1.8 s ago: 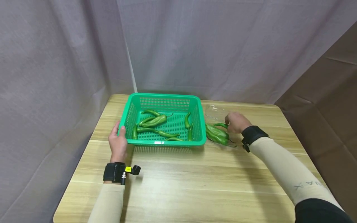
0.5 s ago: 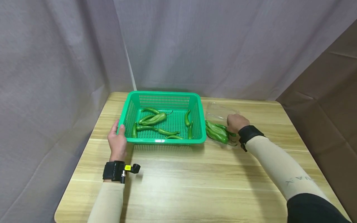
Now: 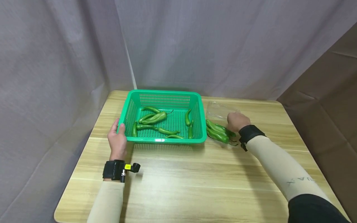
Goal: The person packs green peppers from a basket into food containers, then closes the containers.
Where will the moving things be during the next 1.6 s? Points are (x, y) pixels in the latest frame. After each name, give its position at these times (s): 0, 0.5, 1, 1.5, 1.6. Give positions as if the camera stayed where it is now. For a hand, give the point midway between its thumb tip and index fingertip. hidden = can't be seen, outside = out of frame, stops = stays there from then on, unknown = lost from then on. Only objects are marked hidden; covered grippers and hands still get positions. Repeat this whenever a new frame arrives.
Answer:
right hand: (235, 127) (228, 114) (199, 109) (178, 123) (175, 126)

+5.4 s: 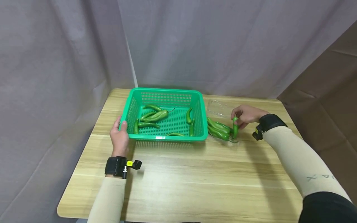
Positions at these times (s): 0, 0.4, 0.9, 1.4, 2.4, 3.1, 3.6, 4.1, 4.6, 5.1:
short green pepper: (191, 129) (191, 129) (191, 129) (191, 129) (191, 129) (191, 129) (192, 132) (188, 123) (189, 118) (200, 108)
right hand: (238, 122) (237, 125) (240, 126) (237, 128) (222, 111) (197, 120) (200, 128) (194, 125) (194, 117) (209, 111)

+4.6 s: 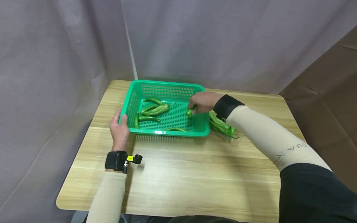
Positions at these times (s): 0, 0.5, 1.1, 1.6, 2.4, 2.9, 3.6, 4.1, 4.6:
short green pepper: (191, 113) (203, 103) (222, 103) (224, 112) (219, 116) stops
right hand: (197, 112) (212, 107) (230, 107) (228, 113) (225, 116) (226, 115) (223, 107) (193, 106) (183, 129)

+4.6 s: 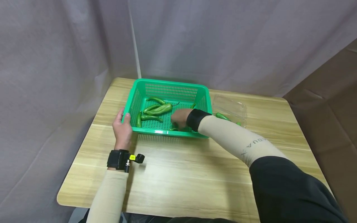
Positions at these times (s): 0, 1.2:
long thin green pepper: (177, 129) (193, 111)
right hand: (185, 129) (197, 111)

